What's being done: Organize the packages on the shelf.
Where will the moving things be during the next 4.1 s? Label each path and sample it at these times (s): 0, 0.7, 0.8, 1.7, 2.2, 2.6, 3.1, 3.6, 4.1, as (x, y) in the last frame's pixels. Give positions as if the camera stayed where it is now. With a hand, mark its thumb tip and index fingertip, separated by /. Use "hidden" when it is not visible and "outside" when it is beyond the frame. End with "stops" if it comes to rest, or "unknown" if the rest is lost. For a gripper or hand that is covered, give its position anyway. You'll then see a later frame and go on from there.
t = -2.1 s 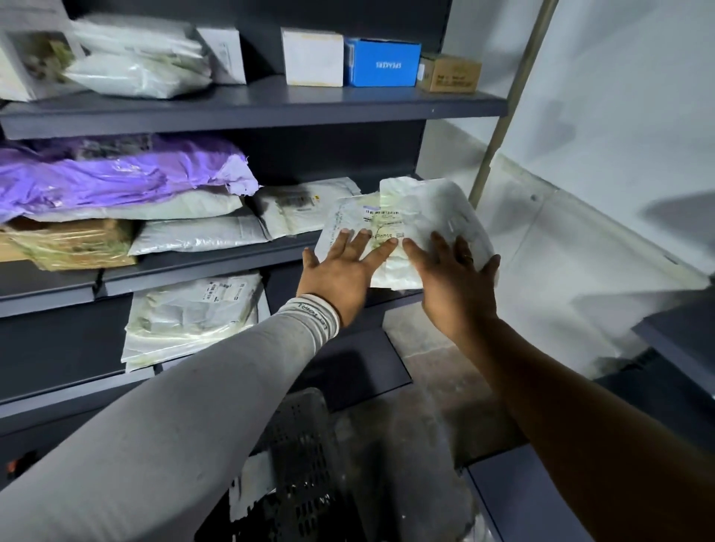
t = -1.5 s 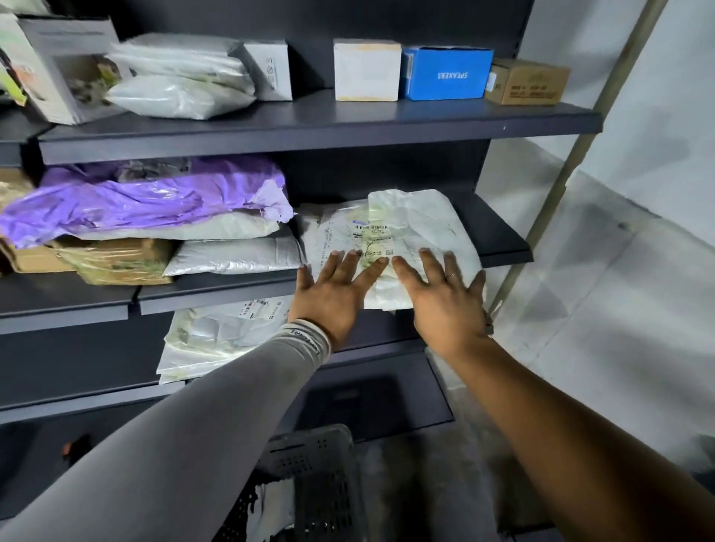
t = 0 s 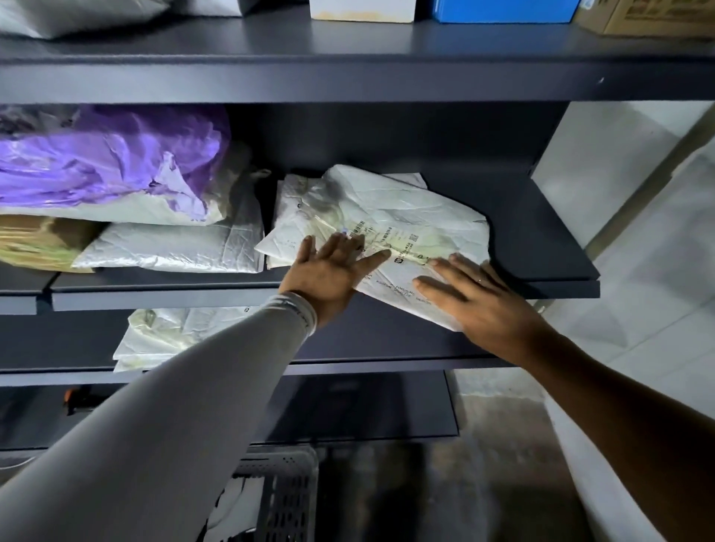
white padded mailer with yellowed label: (382, 239) (353, 216) (351, 215) (352, 208) stops
thick white mailer with barcode labels: (188, 327) (188, 327) (188, 327) (188, 327) (188, 327) (188, 327) (195, 328) (191, 356) (209, 386)
left hand: (349, 280)/(386, 238) (364, 276)/(360, 236) (361, 271)/(357, 238) (338, 314)/(338, 269) (240, 397)/(236, 353) (202, 371)/(192, 335) (212, 359)/(205, 328) (168, 380)/(176, 347) (168, 413)/(196, 375)
right hand: (469, 304)/(420, 282) (397, 275)/(388, 240) (384, 278)/(386, 242) (362, 281)/(367, 233) (256, 392)/(248, 348) (221, 376)/(220, 340) (215, 358)/(221, 330) (229, 387)/(231, 364) (269, 428)/(250, 387)

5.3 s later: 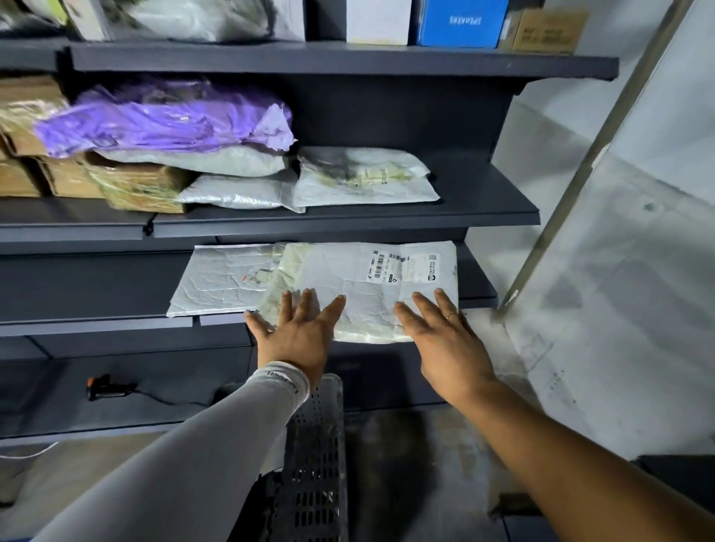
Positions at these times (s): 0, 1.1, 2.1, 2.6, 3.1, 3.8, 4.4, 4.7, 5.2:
thick white mailer with barcode labels: (363, 289) (366, 192) (357, 164) (362, 175) (363, 162) stops
left hand: (314, 324)/(342, 286) (313, 220)/(341, 189) (338, 184)/(345, 154) (357, 188)/(341, 173) (354, 193)/(340, 175) (292, 267)/(293, 235) (240, 324)/(234, 295) (238, 309)/(224, 282) (242, 316)/(234, 287)
right hand: (438, 339)/(401, 295) (448, 242)/(408, 195) (404, 194)/(391, 165) (381, 201)/(391, 189) (382, 202)/(392, 188) (323, 241)/(316, 220) (267, 311)/(267, 290) (258, 308)/(262, 280) (254, 315)/(260, 285)

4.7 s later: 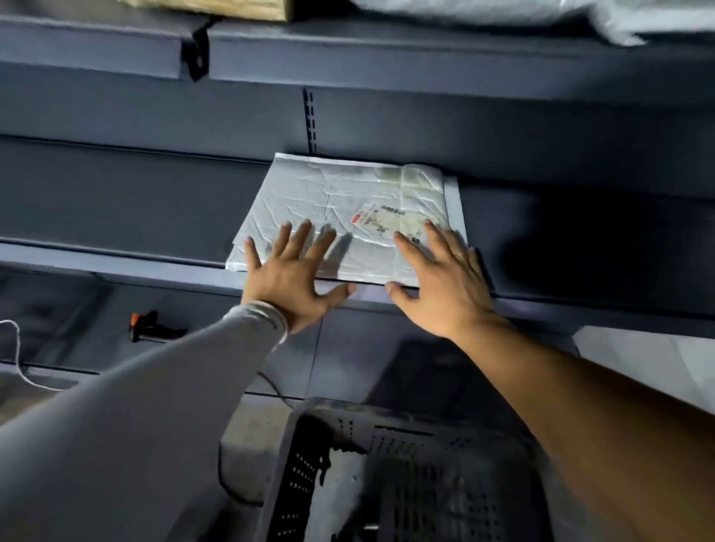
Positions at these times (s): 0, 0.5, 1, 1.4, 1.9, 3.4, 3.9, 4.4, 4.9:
white bubble mailer with red-marked label: (349, 219) (349, 219) (343, 241) (355, 264) (367, 294) hidden hidden hidden hidden
left hand: (355, 279)/(331, 221) (355, 289)/(343, 232) (337, 295)/(337, 248) (288, 311)/(340, 269) (266, 347)/(341, 302) unknown
right hand: (389, 282)/(400, 228) (378, 293)/(392, 236) (397, 295)/(394, 264) (426, 335)/(414, 279) (479, 359)/(415, 305) unknown

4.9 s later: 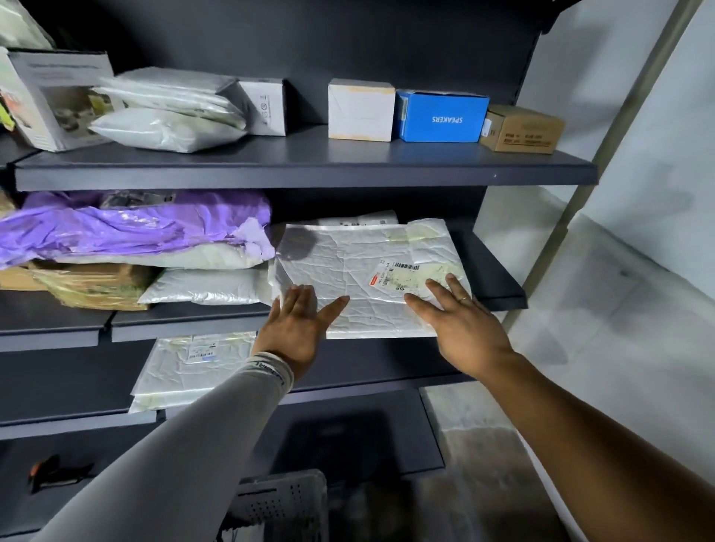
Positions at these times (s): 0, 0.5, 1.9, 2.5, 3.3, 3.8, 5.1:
white bubble mailer with red-marked label: (369, 278) (354, 247) (342, 247) stops
glossy white mailer with yellow patches: (195, 367) (195, 367) (195, 367) (195, 367) (195, 367) (191, 374) (220, 437)
left hand: (310, 316)/(345, 285) (316, 286)/(333, 253) (297, 349)/(294, 308) (199, 439)/(205, 387) (204, 387)/(197, 360) (205, 386)/(197, 366) (182, 467)/(219, 421)
right hand: (451, 323)/(409, 287) (406, 287)/(387, 256) (316, 319)/(323, 278) (236, 412)/(244, 364) (226, 387)/(229, 359) (216, 394)/(218, 366) (271, 450)/(238, 425)

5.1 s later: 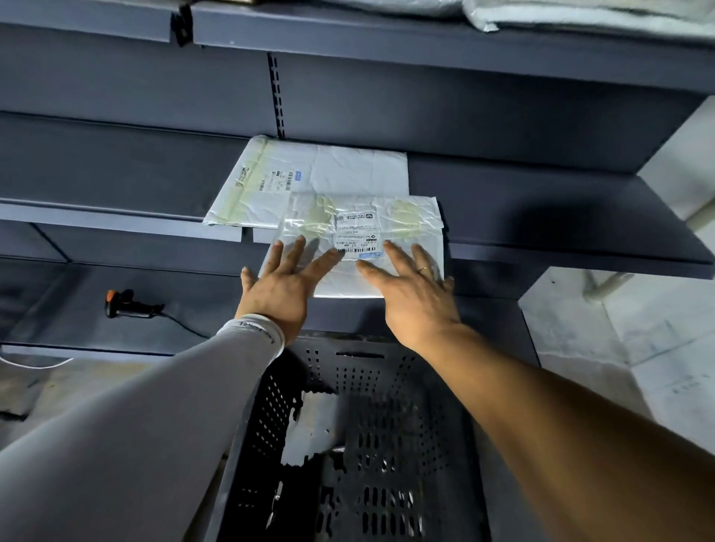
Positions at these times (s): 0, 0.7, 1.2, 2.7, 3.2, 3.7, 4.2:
glossy white mailer with yellow patches: (357, 244) (562, 270) hidden outside outside outside outside
left hand: (283, 291)/(337, 241) (409, 295)/(516, 200) unknown
right hand: (409, 297)/(362, 253) (670, 314)/(573, 230) unknown

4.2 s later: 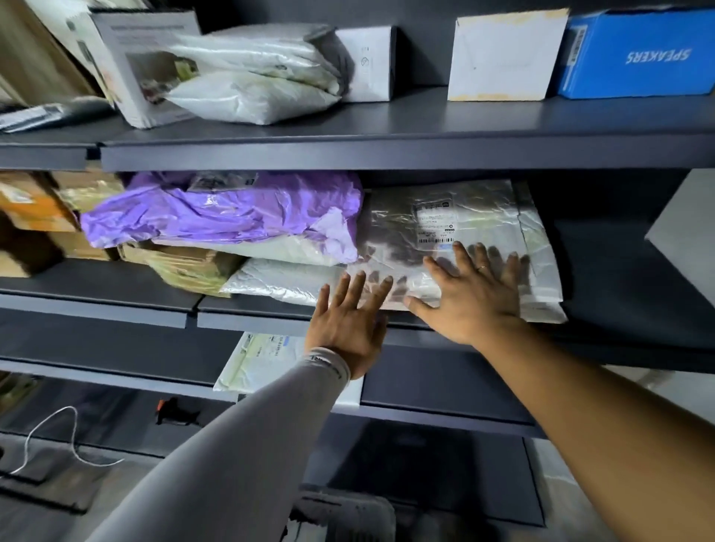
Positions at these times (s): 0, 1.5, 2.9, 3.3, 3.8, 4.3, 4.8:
large white mailer with yellow tape strip: (274, 363) (274, 363) (274, 388) (277, 421) (299, 466) outside outside
left hand: (384, 312)/(386, 271) (286, 409)/(276, 362) (246, 433)/(267, 398) (240, 449)/(266, 413) (251, 478)/(290, 439) outside/(353, 503) outside
right hand: (404, 293)/(429, 251) (302, 409)/(312, 366) (342, 422)/(315, 395) (348, 454)/(317, 416) (390, 513)/(356, 455) outside outside

